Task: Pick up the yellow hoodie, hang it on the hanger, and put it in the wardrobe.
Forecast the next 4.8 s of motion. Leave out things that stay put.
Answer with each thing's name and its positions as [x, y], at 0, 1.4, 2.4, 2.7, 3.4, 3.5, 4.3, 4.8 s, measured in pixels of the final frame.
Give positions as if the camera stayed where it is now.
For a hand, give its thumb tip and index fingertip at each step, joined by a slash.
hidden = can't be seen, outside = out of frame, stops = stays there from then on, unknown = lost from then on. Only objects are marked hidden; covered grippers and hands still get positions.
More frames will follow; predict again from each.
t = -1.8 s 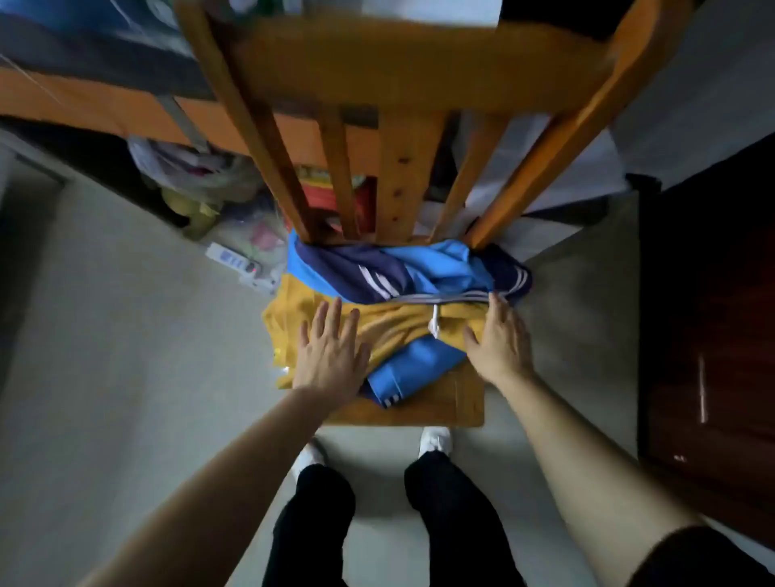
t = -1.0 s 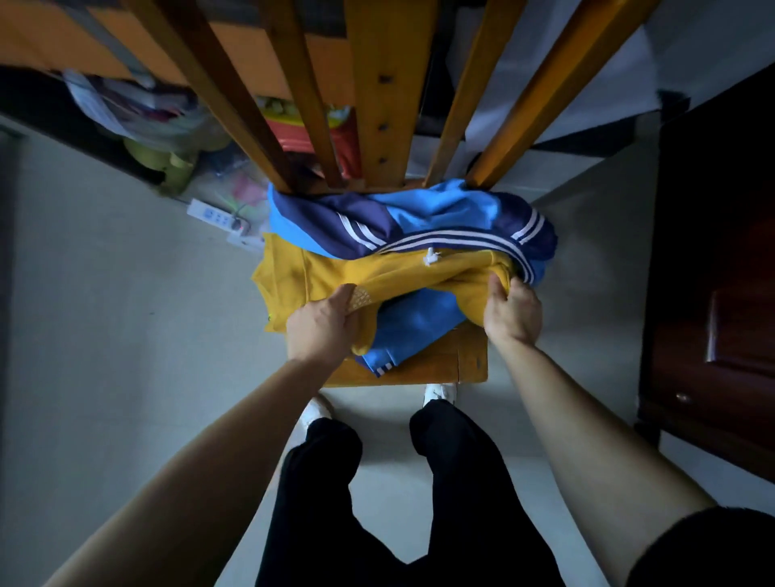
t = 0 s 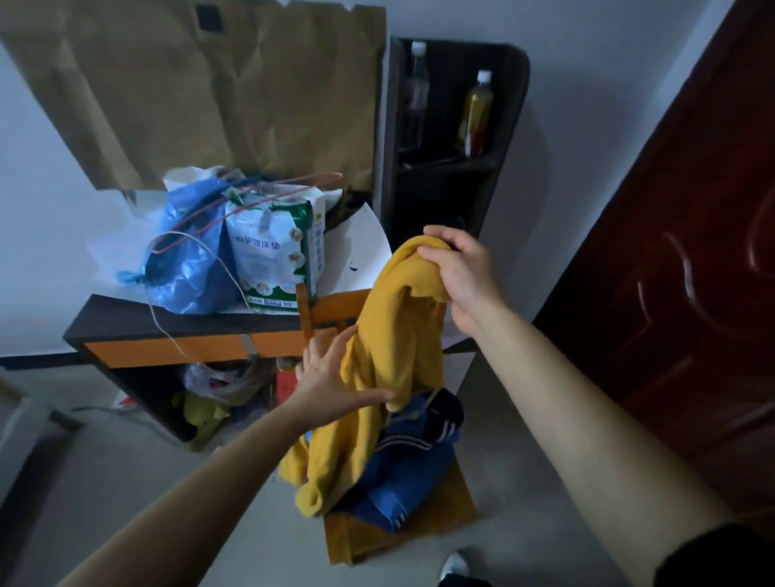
yellow hoodie: [375, 357] outside hidden hidden hidden hidden hidden hidden

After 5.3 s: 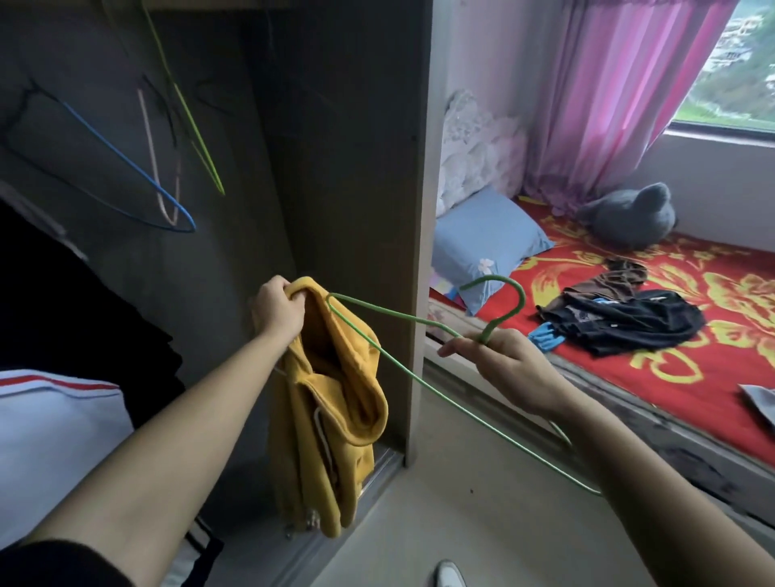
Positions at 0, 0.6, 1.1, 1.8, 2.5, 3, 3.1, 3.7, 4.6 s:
yellow hoodie: [327, 405] [342, 419] [347, 439] [298, 339] [274, 423] [260, 406] [271, 378] [312, 315] [310, 367]
pale green wire hanger: [466, 369] [433, 420] [428, 427] [431, 352] [360, 378] [357, 387] [373, 385] [429, 278] [372, 246]
left hand: [300, 286]/[295, 293] [342, 282]/[343, 289] [364, 293]/[374, 299] [277, 239]/[292, 252] [254, 246]/[266, 244] [274, 245]/[283, 270] [290, 237]/[292, 258] [265, 216]/[274, 213] [287, 235]/[298, 240]
right hand: [463, 338]/[444, 355] [399, 343]/[388, 368] [385, 367]/[383, 396] [425, 296]/[409, 333] [347, 341]/[348, 372] [351, 316]/[332, 340] [346, 310]/[334, 337] [421, 207]/[425, 259] [348, 335]/[348, 358]

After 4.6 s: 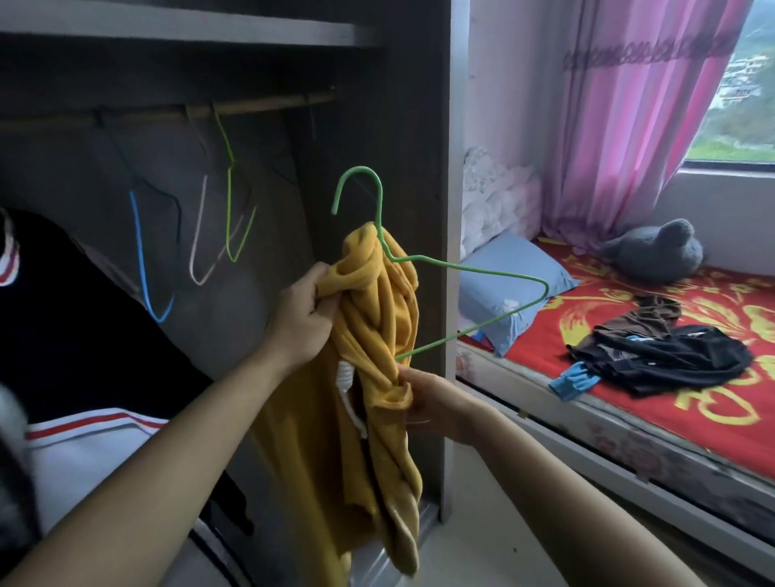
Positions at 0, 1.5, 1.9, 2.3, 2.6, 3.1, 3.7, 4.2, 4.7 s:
yellow hoodie: [357, 399] [381, 399] [386, 411] [399, 453] [388, 454] [383, 439] [398, 419] [395, 418] [409, 452]
pale green wire hanger: [412, 290] [361, 330] [359, 337] [412, 352] [394, 344] [385, 343] [434, 294] [434, 338] [436, 326]
left hand: [340, 283]/[350, 287] [346, 321]/[342, 313] [348, 331]/[338, 324] [414, 340]/[391, 339] [401, 336]/[373, 340] [382, 354]/[376, 343] [341, 417]/[315, 393] [252, 337]/[265, 323] [264, 376]/[280, 368]
right hand: [389, 371]/[388, 393] [520, 333]/[503, 327] [516, 350]/[504, 347] [501, 327]/[507, 333] [460, 342]/[464, 345] [402, 357]/[407, 341] [424, 306]/[429, 323] [434, 350]/[426, 346] [422, 328]/[435, 351]

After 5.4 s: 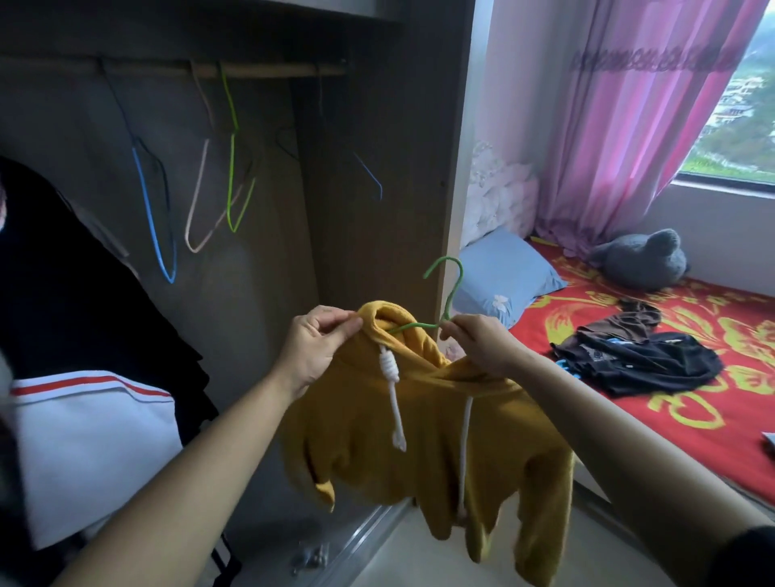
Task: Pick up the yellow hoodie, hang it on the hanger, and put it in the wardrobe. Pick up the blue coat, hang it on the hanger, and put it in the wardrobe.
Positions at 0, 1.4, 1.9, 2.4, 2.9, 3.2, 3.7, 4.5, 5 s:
yellow hoodie: [424, 424] [346, 268] [317, 263] [336, 255] stops
pale green wire hanger: [436, 321] [323, 90] [300, 109] [307, 121] stops
left hand: [361, 320]/[362, 317] [248, 115]/[222, 61] [244, 128]/[217, 54] [260, 119]/[235, 88] [362, 269]/[355, 243] [507, 315]/[508, 278] outside unknown
right hand: [440, 322]/[438, 333] [324, 106]/[323, 88] [306, 132]/[302, 115] [338, 172]/[329, 132] [429, 296]/[443, 263] [606, 367]/[645, 329] outside unknown

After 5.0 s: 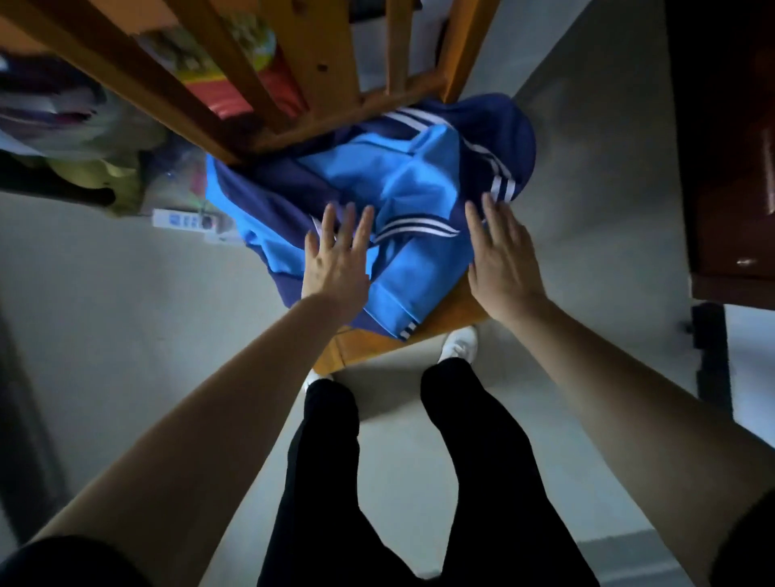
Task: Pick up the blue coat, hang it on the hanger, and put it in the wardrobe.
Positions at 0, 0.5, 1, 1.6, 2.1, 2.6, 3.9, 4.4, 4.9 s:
blue coat with white stripes: [387, 212] [375, 230] [320, 300] [153, 289] outside outside outside outside outside
left hand: [365, 273]/[361, 207] [335, 299]/[321, 311] unknown
right hand: [478, 262]/[475, 207] [458, 318]/[468, 268] [281, 69]/[329, 106] unknown

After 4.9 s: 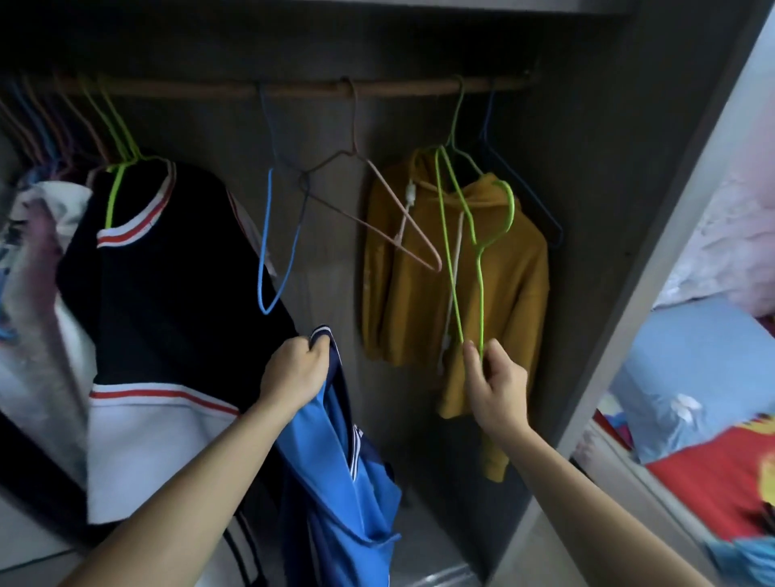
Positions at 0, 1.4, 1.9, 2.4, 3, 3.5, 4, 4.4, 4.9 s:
blue coat with white stripes: [339, 472] [392, 465] [370, 487] [354, 484] [374, 470] [396, 478] [397, 493] [390, 482] [398, 488]
lime green wire hanger: [466, 254] [447, 436] [435, 446] [428, 418] [446, 377] [467, 329] [467, 333] [460, 345] [389, 356]
left hand: [320, 327]/[315, 365] [367, 339]/[365, 338] [375, 343]/[377, 337] [375, 321]/[364, 335] [394, 314]/[395, 327] [439, 303]/[386, 327] [399, 352]/[401, 337] [378, 343]/[391, 333] [316, 352]/[337, 337]
right hand: [466, 346]/[472, 365] [441, 389]/[456, 432] [433, 391]/[442, 428] [443, 371]/[438, 397] [486, 359]/[477, 375] [454, 418]/[475, 389] [422, 437]/[440, 420] [438, 454]/[439, 459] [521, 385]/[521, 402]

